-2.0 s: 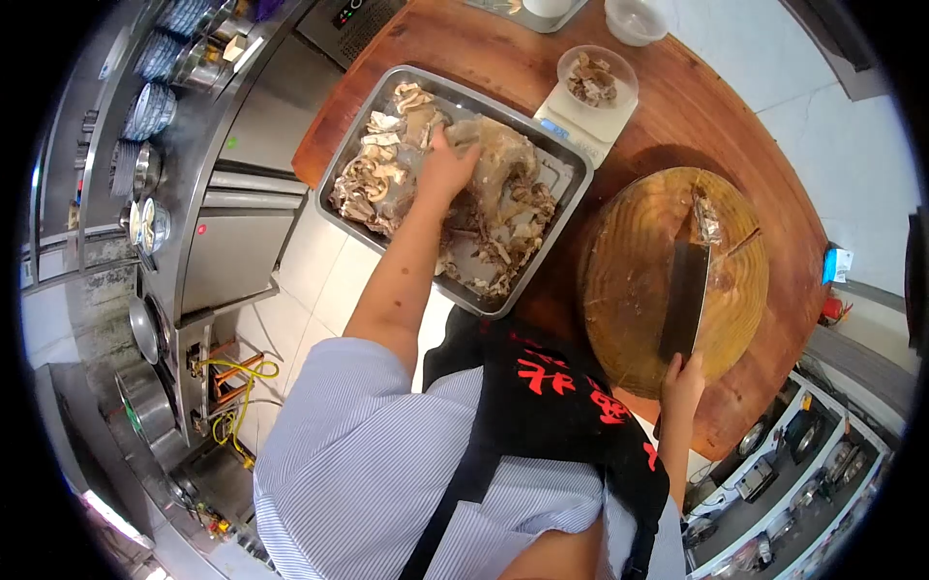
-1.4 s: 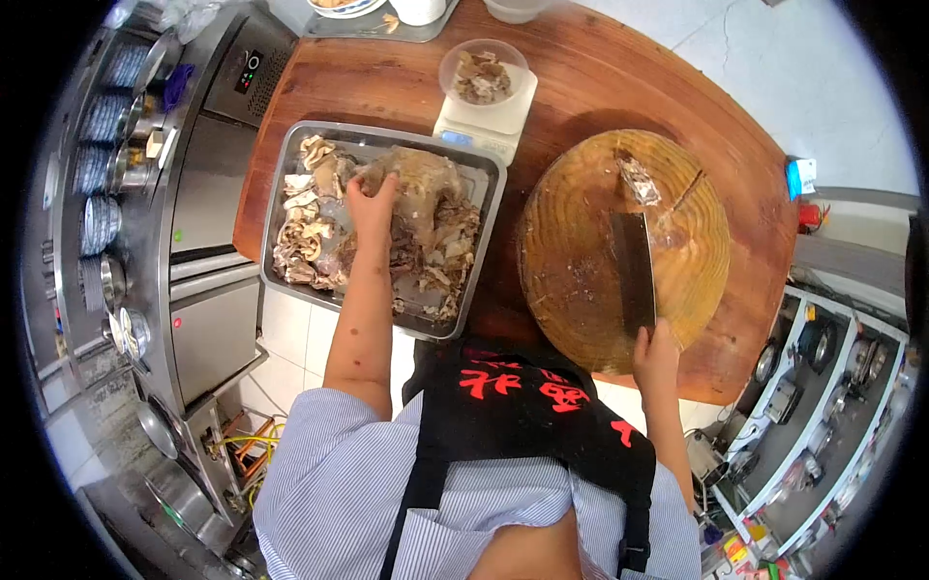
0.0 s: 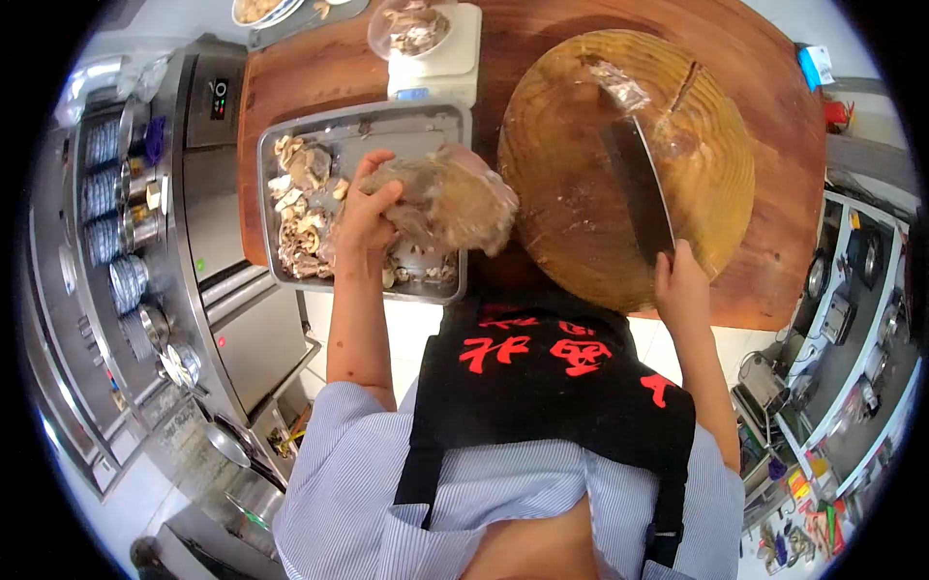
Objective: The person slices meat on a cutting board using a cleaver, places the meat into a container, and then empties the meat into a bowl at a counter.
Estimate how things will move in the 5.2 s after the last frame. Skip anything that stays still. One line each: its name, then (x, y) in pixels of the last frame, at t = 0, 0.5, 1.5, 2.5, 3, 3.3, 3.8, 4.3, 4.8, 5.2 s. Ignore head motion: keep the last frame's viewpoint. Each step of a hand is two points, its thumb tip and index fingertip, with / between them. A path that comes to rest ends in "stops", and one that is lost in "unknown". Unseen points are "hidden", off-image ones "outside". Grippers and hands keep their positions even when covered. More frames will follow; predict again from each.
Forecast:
steel cleaver: (640, 188) (644, 186) (614, 204) (565, 122) (705, 205) (700, 206) (690, 225) (619, 231) (449, 193) (573, 159)
large chunk of cooked meat: (447, 200) (553, 199) (560, 208) (555, 216) (553, 208) (553, 208) (553, 208) (543, 188) (382, 169) (365, 162)
left hand: (401, 184)/(394, 153) (545, 153)/(532, 112) (583, 189)/(588, 172) (588, 188)/(591, 168) (616, 159)/(617, 136) (563, 100)/(546, 97) (470, 134)/(427, 106) (541, 262)/(478, 196) (377, 224)/(350, 204) (367, 220)/(344, 195)
right hand: (662, 256)/(672, 256) (669, 259)/(675, 248) (658, 290)/(657, 264) (620, 206)/(622, 195) (706, 274)/(715, 272) (702, 278)/(712, 271) (697, 280)/(702, 276) (634, 277)/(634, 273) (474, 225)/(489, 218) (608, 279)/(603, 236)

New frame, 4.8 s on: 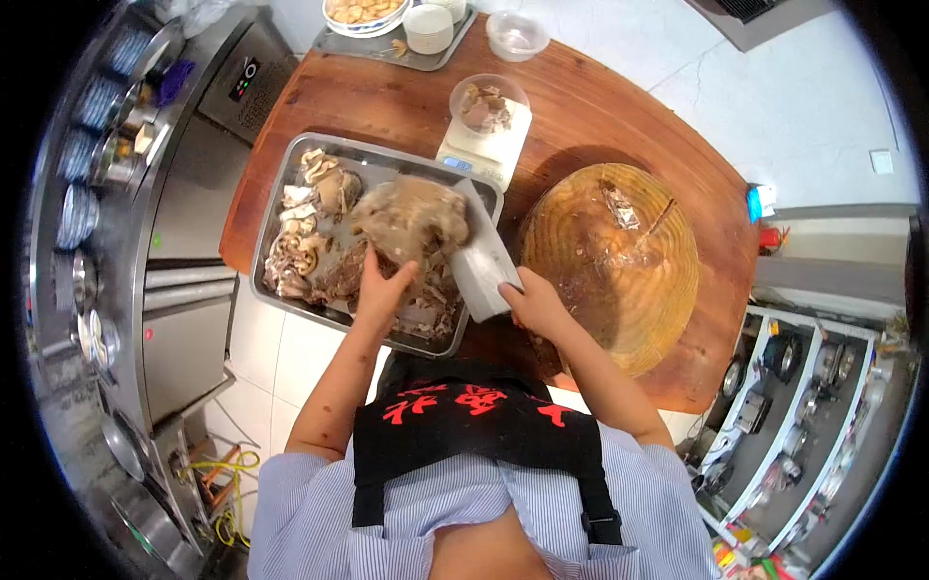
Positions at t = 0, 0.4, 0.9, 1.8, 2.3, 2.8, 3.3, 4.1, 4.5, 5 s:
steel cleaver: (483, 258) (596, 251) (624, 302) stops
large chunk of cooked meat: (411, 219) (392, 208) stops
clear round plastic container: (488, 107) (488, 107) (488, 107) (488, 107) (488, 107) (476, 91) (140, 231) (76, 339) (72, 334) (65, 315)
portion of sliced meat: (485, 109) (485, 109) (485, 109) (485, 109) (485, 109) (482, 97) (156, 223) (95, 338) stops
left hand: (416, 265)/(380, 240) (409, 259)/(387, 229) (132, 398)/(78, 378) unknown
right hand: (506, 290)/(512, 287) (607, 343)/(613, 310) (667, 358)/(678, 337) unknown

